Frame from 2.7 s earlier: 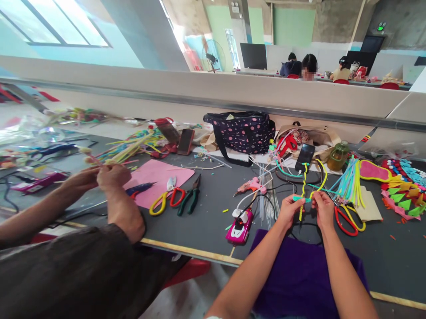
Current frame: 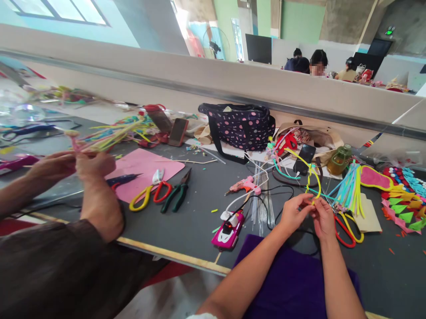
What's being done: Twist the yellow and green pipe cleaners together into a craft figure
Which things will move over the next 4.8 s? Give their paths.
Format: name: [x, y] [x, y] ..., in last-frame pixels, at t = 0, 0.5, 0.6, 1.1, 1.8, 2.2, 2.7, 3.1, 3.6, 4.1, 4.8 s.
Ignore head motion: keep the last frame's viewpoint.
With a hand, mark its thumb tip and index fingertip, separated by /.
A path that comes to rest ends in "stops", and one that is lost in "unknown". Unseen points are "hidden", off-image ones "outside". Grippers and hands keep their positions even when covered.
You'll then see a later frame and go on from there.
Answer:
yellow and green pipe cleaner figure: [308, 188] [308, 201] [308, 202] [309, 204] [301, 201] [300, 200] stops
left hand: [315, 207]/[314, 197] [292, 189]/[290, 183] [292, 190]/[290, 184] [292, 197]/[291, 194] [304, 211]/[302, 201] [306, 213]/[306, 205] [307, 212]/[306, 207] [307, 210]/[305, 204] [306, 210]/[305, 201] [305, 208]/[302, 206] [305, 209]/[302, 208]
right hand: [315, 200]/[314, 205] [316, 198]/[316, 200] [317, 198]/[316, 200] [318, 200]/[317, 202] [313, 201]/[310, 200] [313, 201]/[312, 202] [315, 200]/[315, 204] [315, 203]/[313, 201] [311, 204]/[310, 201] stops

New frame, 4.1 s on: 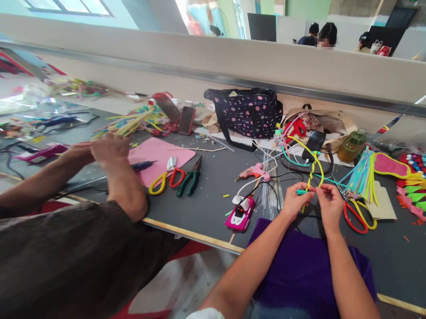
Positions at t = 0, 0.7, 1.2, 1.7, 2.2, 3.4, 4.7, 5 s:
right hand: [319, 188]/[321, 187] [318, 188]/[319, 189] [318, 189]/[319, 191] [320, 189]/[323, 186] [327, 187]/[326, 185] [313, 191]/[312, 192] stops

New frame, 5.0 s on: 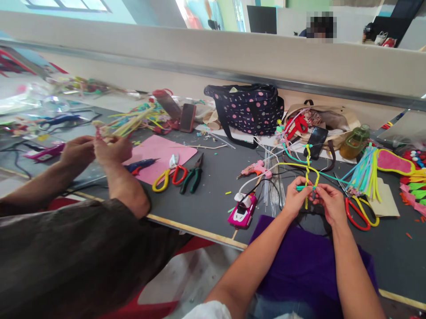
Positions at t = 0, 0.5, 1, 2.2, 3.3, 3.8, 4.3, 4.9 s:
yellow and green pipe cleaner figure: [308, 178] [314, 179] [317, 180] [305, 180] [312, 175] [315, 175] [312, 176] [310, 176]
left hand: [313, 187]/[310, 186] [315, 190]/[314, 190] [315, 190]/[316, 191] [300, 176]/[307, 178] [305, 178]/[306, 181] [308, 180]/[309, 183] [313, 186]/[312, 187] [311, 185]/[309, 187]
right hand: [317, 188]/[316, 187] [316, 188]/[315, 189] [316, 188]/[315, 188] [304, 199]/[304, 199] [307, 193]/[308, 193] [318, 185]/[318, 185] stops

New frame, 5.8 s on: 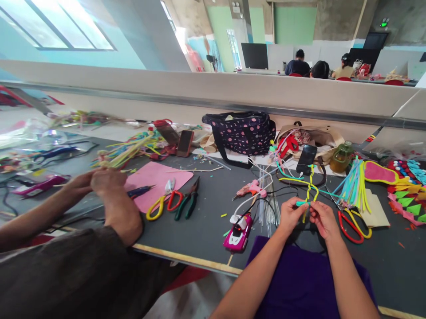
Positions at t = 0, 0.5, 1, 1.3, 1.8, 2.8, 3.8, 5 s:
right hand: [311, 202]/[312, 207] [312, 201]/[311, 207] [311, 201]/[311, 208] [309, 202]/[310, 203] [311, 202]/[311, 203] [315, 199]/[315, 198] [312, 201]/[314, 198] [312, 203]/[312, 204]

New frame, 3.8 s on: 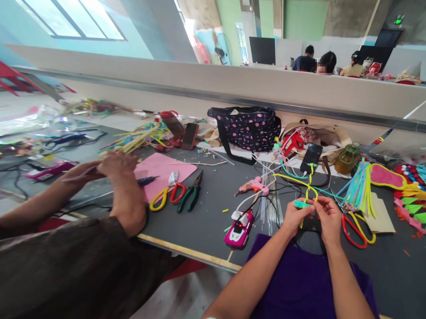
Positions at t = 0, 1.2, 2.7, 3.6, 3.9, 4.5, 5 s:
yellow and green pipe cleaner figure: [308, 193] [310, 195] [309, 191] [314, 196] [312, 195] [315, 197] [317, 200]
left hand: [315, 208]/[313, 205] [315, 210]/[313, 209] [315, 210]/[312, 208] [316, 219]/[314, 215] [315, 217]/[312, 212] [318, 214]/[315, 211] [320, 214]/[316, 211]
right hand: [316, 203]/[318, 199] [316, 204]/[316, 206] [336, 199]/[334, 198] [343, 201]/[343, 196] [338, 201]/[338, 197] [339, 201]/[349, 187] [338, 200]/[336, 198]

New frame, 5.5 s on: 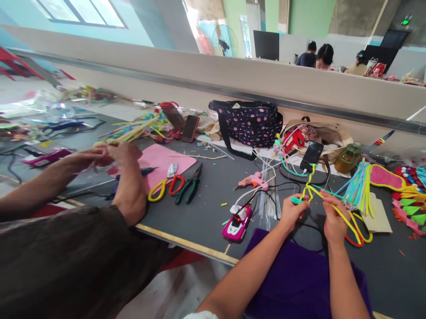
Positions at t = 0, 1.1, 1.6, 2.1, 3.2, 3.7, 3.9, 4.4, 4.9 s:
yellow and green pipe cleaner figure: [308, 188] [300, 189] [305, 193] [302, 193] stops
right hand: [326, 202]/[325, 201] [347, 201]/[344, 199] [315, 205]/[319, 191] [317, 199]/[315, 196] [317, 199]/[315, 198] [315, 198]/[313, 201] [315, 198]/[313, 202] [315, 200]/[314, 196] [312, 202]/[311, 195]

